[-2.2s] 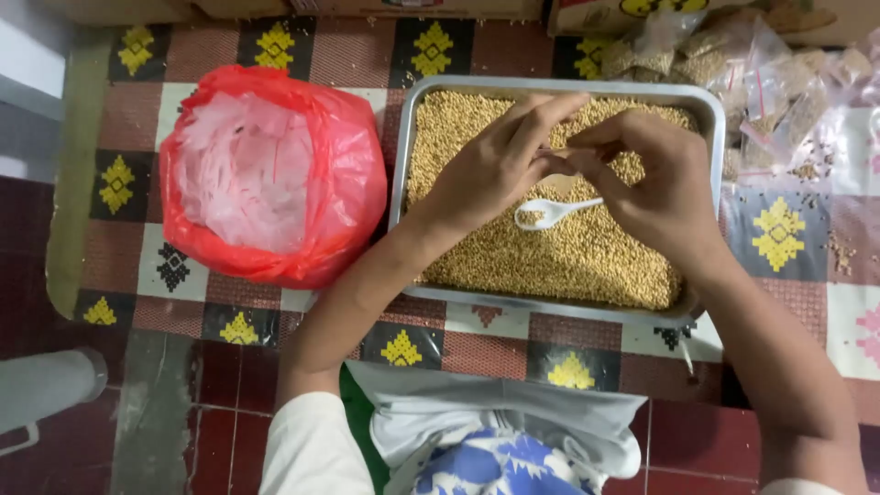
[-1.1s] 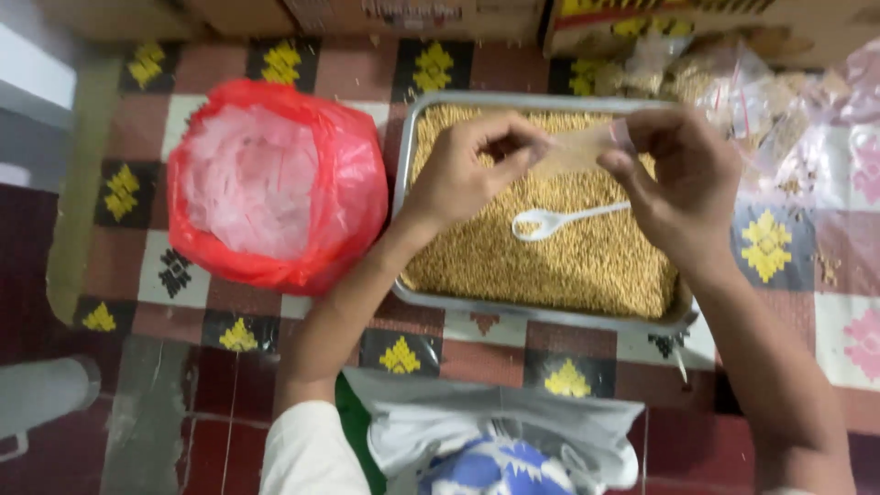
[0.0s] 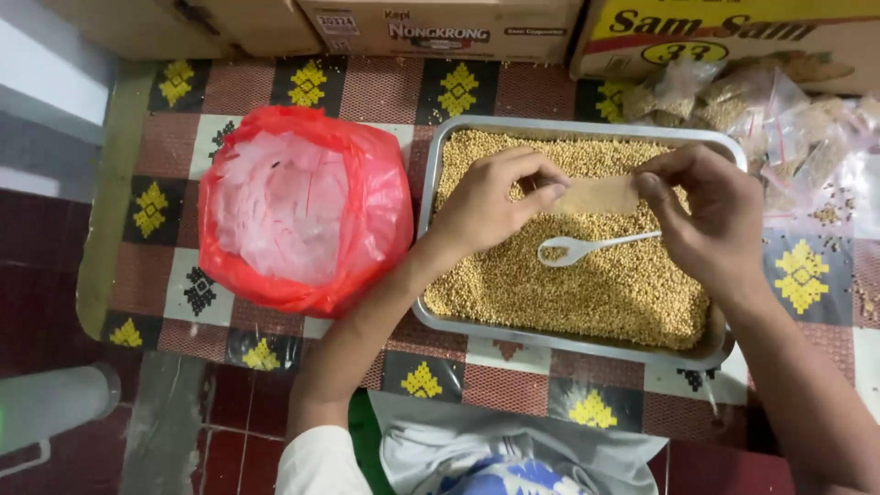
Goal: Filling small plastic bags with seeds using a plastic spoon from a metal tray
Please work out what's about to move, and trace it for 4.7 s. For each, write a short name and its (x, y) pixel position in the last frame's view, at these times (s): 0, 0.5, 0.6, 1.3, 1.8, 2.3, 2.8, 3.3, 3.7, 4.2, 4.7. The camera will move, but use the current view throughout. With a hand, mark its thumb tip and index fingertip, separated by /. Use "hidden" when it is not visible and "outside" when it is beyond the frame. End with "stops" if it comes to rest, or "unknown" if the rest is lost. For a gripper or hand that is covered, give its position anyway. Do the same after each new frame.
white plastic spoon: (591, 246) (591, 246) (591, 246) (591, 246) (591, 246) (591, 246) (584, 254) (629, 231) (728, 230) (648, 223) (609, 227)
small clear zip bag: (601, 195) (612, 255) (614, 260) (604, 223) (598, 239) (585, 219) (559, 213) (564, 212) (563, 208) (565, 214) (564, 221)
left hand: (563, 194)/(562, 189) (637, 287)/(634, 227) (637, 291)/(640, 250) (612, 271)/(601, 197) (609, 271)/(607, 212) (596, 251)/(611, 199) (571, 242)/(577, 193) (571, 240)/(582, 200) (575, 237)/(580, 190) (583, 236)/(589, 202) (574, 241)/(581, 198)
right hand: (642, 184)/(644, 180) (625, 216)/(664, 230) (626, 243)/(672, 247) (598, 244)/(591, 228) (592, 247)/(590, 264) (672, 220)/(642, 224) (642, 249)/(631, 245) (729, 259)/(695, 232) (832, 272)/(804, 250) (715, 251)/(682, 227) (666, 242)/(642, 226)

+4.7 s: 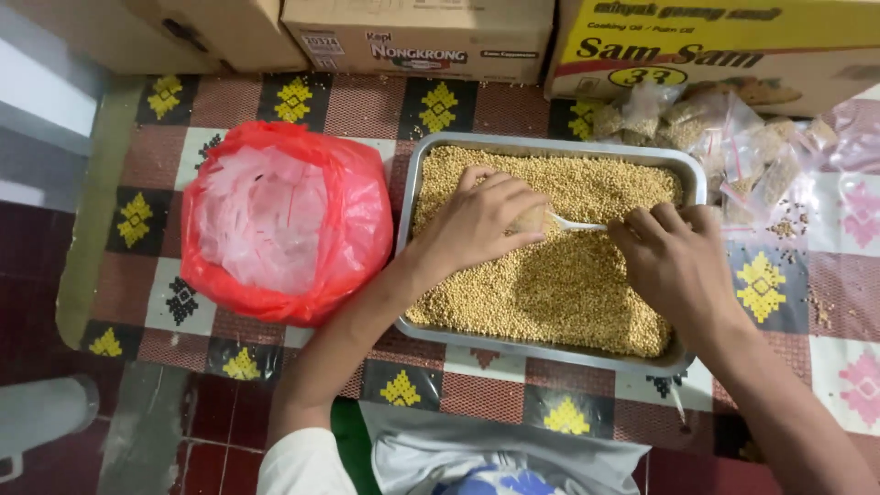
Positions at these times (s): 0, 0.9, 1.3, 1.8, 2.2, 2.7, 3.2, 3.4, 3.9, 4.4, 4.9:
white plastic spoon: (577, 226) (613, 195) (577, 200) (591, 241) (554, 259) stops
small clear zip bag: (535, 220) (522, 191) (536, 201) (537, 195) (550, 197) (561, 207) (547, 234) (540, 230) (547, 234) (541, 236) (571, 224)
left hand: (545, 239)/(551, 198) (542, 221)/(544, 175) (552, 236)/(551, 200) (548, 206)/(555, 167) (539, 196)/(564, 151) (541, 216)/(572, 163) (554, 239)/(551, 228) (556, 239)/(556, 227) (557, 253)/(555, 244) (559, 255)/(568, 239) (554, 238)/(555, 217)
right hand: (630, 240)/(609, 225) (707, 188)/(677, 182) (657, 191)/(644, 179) (678, 248)/(659, 229) (609, 222)/(614, 193) (574, 224)/(585, 194) (576, 229)/(567, 224) (566, 235)/(567, 223) (573, 233)/(569, 225) (576, 244)/(578, 219) (605, 224)/(608, 217)

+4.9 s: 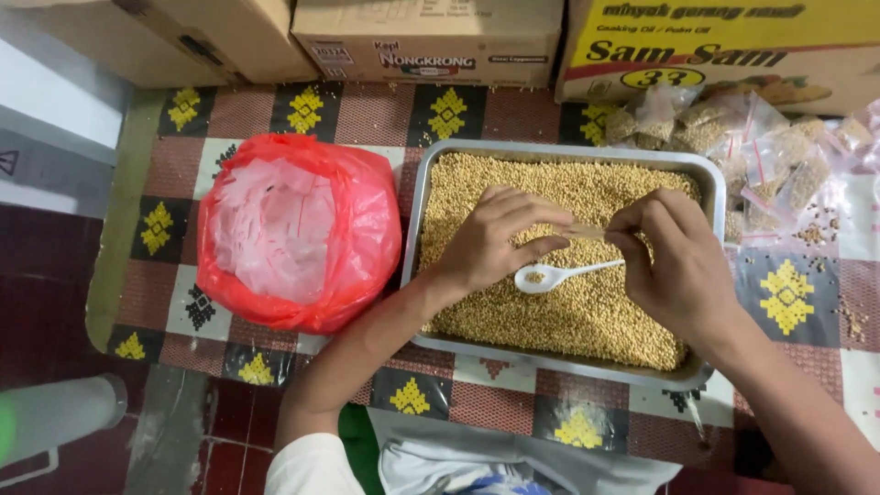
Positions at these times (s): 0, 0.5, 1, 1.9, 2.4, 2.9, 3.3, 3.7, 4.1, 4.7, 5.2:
small clear zip bag: (583, 234) (573, 238) (573, 245) (605, 294) hidden hidden hidden hidden hidden hidden hidden
small clear zip bag: hidden hidden hidden hidden hidden hidden (294, 201) (290, 160) (599, 265) (590, 240) (585, 226)
left hand: (565, 248)/(567, 226) (565, 248)/(562, 238) (566, 245)/(557, 237) (602, 310)/(609, 279) (308, 227)/(308, 197) (318, 228)/(306, 207) (301, 216)/(299, 187) (264, 182)/(258, 176) (578, 272)/(594, 245) (571, 240)/(566, 241) (592, 226)/(584, 193)
right hand: (618, 234)/(621, 227) (595, 238)/(600, 225) (576, 261)/(590, 240) (630, 294)/(630, 292) (802, 207)/(801, 200) (791, 300)/(788, 286) (777, 319)/(771, 306) (740, 334)/(733, 316) (594, 267)/(604, 217) (605, 227)/(613, 206) (596, 224)/(606, 167)

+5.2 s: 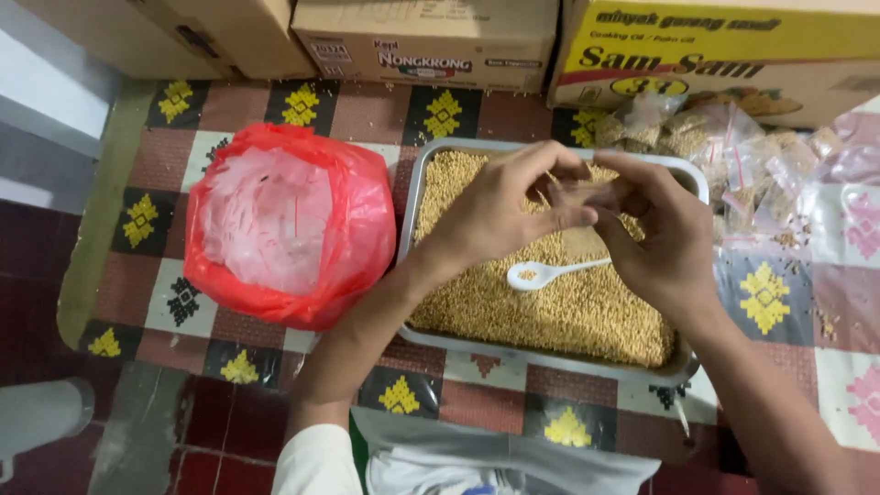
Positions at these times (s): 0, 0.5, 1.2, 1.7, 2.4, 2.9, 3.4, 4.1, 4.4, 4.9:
white plastic spoon: (561, 269) (561, 269) (561, 269) (561, 269) (561, 269) (561, 269) (561, 264) (549, 268) (546, 258) (541, 262)
small clear zip bag: (580, 220) (579, 210) (605, 185) (591, 190) (577, 210) (560, 204) (545, 198) (550, 208) stops
left hand: (588, 218)/(580, 188) (603, 210)/(607, 160) (593, 207)/(595, 183) (602, 248)/(593, 160) (592, 247)/(585, 186) (569, 223)/(567, 179) (556, 216)/(558, 175) (559, 226)/(560, 181) (560, 228)/(561, 187) (557, 227)/(555, 189)
right hand: (591, 219)/(602, 162) (603, 201)/(604, 192) (595, 201)/(614, 189) (596, 205)/(584, 189) (572, 244)/(563, 226) (647, 269)/(631, 240) (642, 290)/(621, 259) (570, 285)/(561, 231) (593, 280)/(595, 260) (601, 262)/(603, 239)

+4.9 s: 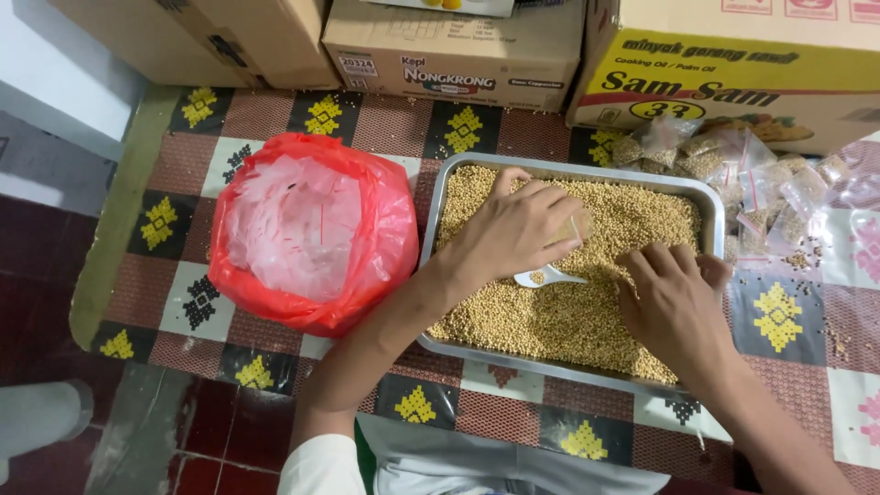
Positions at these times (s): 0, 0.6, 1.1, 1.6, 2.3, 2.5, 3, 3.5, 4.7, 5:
white plastic spoon: (561, 276) (555, 269) (552, 266) (632, 264) (606, 253) (639, 221) (612, 237) (638, 225) (627, 248) (627, 248)
small clear zip bag: (571, 228) (571, 225) (568, 225) (565, 220) (564, 205) (562, 194) (564, 218) (558, 223) (576, 205) (590, 221)
left hand: (578, 243)/(576, 206) (573, 241)/(574, 203) (571, 241)/(575, 205) (569, 233)/(577, 210) (572, 222)/(574, 183) (566, 211)/(572, 169) (571, 229)/(581, 200) (565, 241)/(567, 202) (568, 193)/(604, 164) (590, 211)/(623, 171)
right hand: (619, 278)/(621, 256) (611, 290)/(609, 262) (606, 291)/(589, 263) (703, 281)/(684, 269) (676, 251)/(652, 247) (724, 228)/(706, 231) (674, 239)/(643, 232) (706, 218)/(700, 217) (636, 235)/(642, 203) (610, 225)/(621, 216)

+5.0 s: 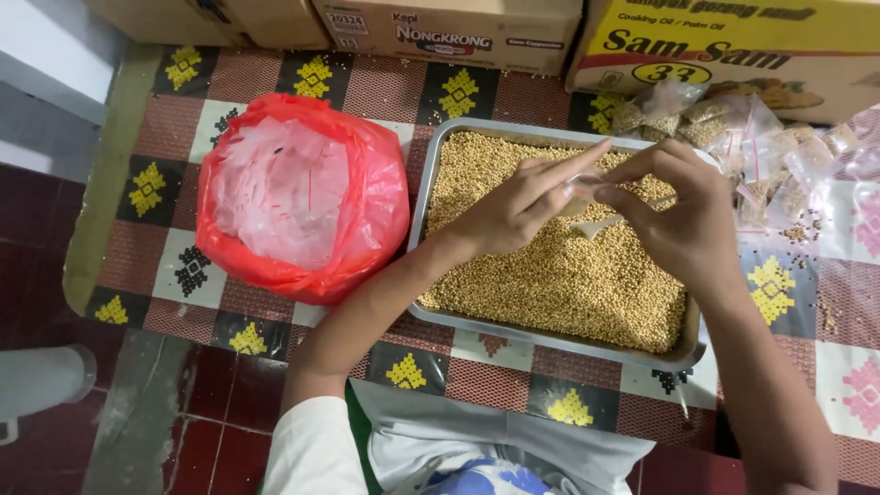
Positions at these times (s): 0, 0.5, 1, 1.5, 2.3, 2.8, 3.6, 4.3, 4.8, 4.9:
small clear zip bag: (580, 193) (597, 194) (603, 223) (692, 252) hidden hidden hidden hidden hidden hidden
small clear zip bag: hidden hidden hidden hidden hidden (308, 189) (588, 231) (606, 188) (612, 220) (614, 221)
left hand: (579, 182)/(615, 141) (596, 209)/(597, 192) (604, 230)/(595, 229) (607, 264)/(613, 257) (323, 215)/(329, 187) (315, 195)/(311, 163) (579, 243)/(597, 167) (612, 197)/(612, 188) (617, 234)/(611, 213) (612, 229)/(610, 209)
right hand: (601, 197)/(611, 188) (609, 199)/(621, 185) (624, 235)/(625, 221) (701, 266)/(703, 247) (750, 233)/(777, 187) (713, 257)/(727, 207) (605, 280)/(645, 224) (617, 223)/(637, 193) (639, 214)/(643, 205) (628, 238)/(649, 205)

